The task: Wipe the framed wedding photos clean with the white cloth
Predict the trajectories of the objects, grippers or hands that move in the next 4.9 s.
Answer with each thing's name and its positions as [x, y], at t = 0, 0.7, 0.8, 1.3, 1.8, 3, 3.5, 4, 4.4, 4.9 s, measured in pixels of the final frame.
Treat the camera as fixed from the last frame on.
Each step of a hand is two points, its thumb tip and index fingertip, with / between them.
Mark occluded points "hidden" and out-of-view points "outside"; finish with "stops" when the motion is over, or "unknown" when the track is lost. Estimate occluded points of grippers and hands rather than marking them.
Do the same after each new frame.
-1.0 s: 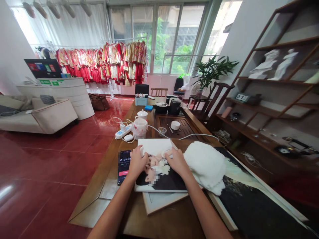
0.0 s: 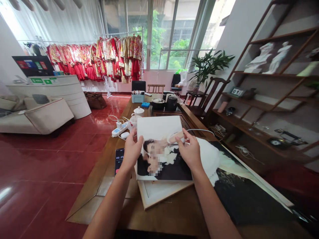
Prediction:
white-backed wedding photo panel: [162, 148] [167, 137] [166, 148] [160, 163] [159, 166] [158, 168] stops
white cloth: [208, 160] [208, 160] [208, 160] [208, 160] [208, 160] [208, 160] [208, 160] [198, 157] [197, 150] [168, 161]
left hand: [143, 136]/[140, 126] [132, 139]/[128, 137] [133, 148]/[131, 145] [133, 175]/[135, 180] [135, 179]/[133, 184] [142, 172]/[154, 170] [133, 171]/[152, 167] [159, 168]/[158, 153] [159, 168]/[157, 153] [154, 161]/[157, 153]
right hand: [177, 137]/[182, 128] [184, 146]/[190, 138] [186, 152]/[189, 147] [182, 169]/[179, 170] [176, 172]/[176, 177] [174, 171]/[166, 169] [182, 173]/[171, 170] [187, 163]/[182, 149] [192, 153]/[189, 142] [171, 185]/[159, 168]

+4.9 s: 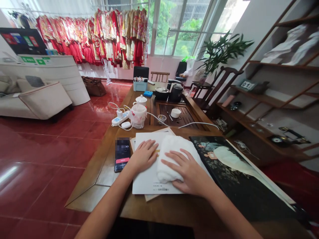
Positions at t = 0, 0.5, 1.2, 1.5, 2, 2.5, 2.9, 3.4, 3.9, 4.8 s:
white cloth: [177, 158] [172, 165] [175, 149] [174, 153] [174, 157] [176, 158] [179, 157] [173, 167] [171, 170] [170, 171]
right hand: [174, 179]/[162, 162] [167, 194]/[156, 173] [164, 161]/[159, 145] [168, 173]/[158, 157] [173, 178]/[159, 162] [171, 182]/[159, 166] [173, 178]/[163, 161] [170, 195]/[156, 175] [167, 202]/[153, 178] [159, 200]/[149, 175]

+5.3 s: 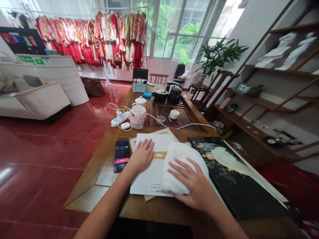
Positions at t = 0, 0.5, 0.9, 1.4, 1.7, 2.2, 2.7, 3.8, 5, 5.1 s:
white cloth: [183, 168] [174, 169] [180, 169] [175, 169] [184, 168] [168, 169] [179, 168] [169, 169] [180, 167] [173, 168]
right hand: [178, 191]/[168, 173] [168, 197]/[158, 177] [173, 193]/[163, 175] [170, 196]/[159, 176] [176, 190]/[166, 173] [160, 197]/[153, 174] [170, 192]/[160, 173] [158, 198]/[149, 175] [172, 191]/[162, 173] [164, 193]/[154, 173]

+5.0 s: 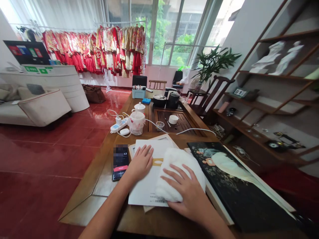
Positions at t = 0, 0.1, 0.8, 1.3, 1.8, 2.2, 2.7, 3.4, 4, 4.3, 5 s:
white cloth: [179, 174] [172, 175] [181, 170] [168, 153] [171, 153] [169, 153] [177, 153] [179, 153] [170, 153] [175, 154] [176, 156]
right hand: [172, 200]/[161, 180] [163, 202]/[152, 181] [177, 186]/[168, 169] [160, 168]/[151, 153] [164, 167]/[159, 150] [160, 169]/[154, 150] [169, 165]/[163, 149] [170, 166]/[164, 151] [162, 170]/[156, 153] [167, 169]/[162, 153] [172, 167]/[166, 150]

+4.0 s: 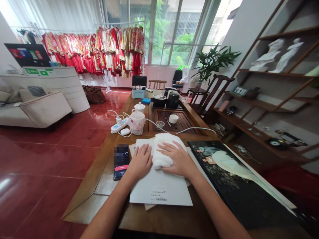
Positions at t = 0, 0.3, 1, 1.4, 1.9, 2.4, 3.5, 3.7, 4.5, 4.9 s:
white cloth: [170, 152] [175, 153] [176, 155] [181, 155] [171, 159] [170, 159] [172, 159] [181, 158] [179, 159] [182, 158]
right hand: [162, 169]/[157, 152] [168, 168]/[162, 152] [173, 166]/[166, 149] [180, 160]/[175, 144] [166, 182]/[158, 159] [164, 183]/[155, 161] [164, 181]/[156, 162] [175, 178]/[166, 161] [171, 180]/[163, 162] [174, 177]/[166, 160]

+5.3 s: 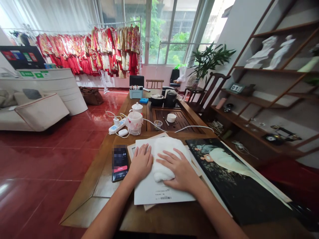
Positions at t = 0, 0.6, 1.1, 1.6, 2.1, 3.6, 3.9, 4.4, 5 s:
white cloth: [170, 158] [168, 158] [181, 158] [168, 158] [181, 158] [167, 158] [176, 159] [169, 157] [177, 159]
right hand: [164, 181]/[156, 162] [161, 181]/[154, 162] [174, 177]/[166, 161] [160, 183]/[152, 163] [175, 177]/[166, 161] [160, 181]/[152, 162] [170, 183]/[161, 164] [162, 180]/[154, 162] [172, 181]/[162, 163]

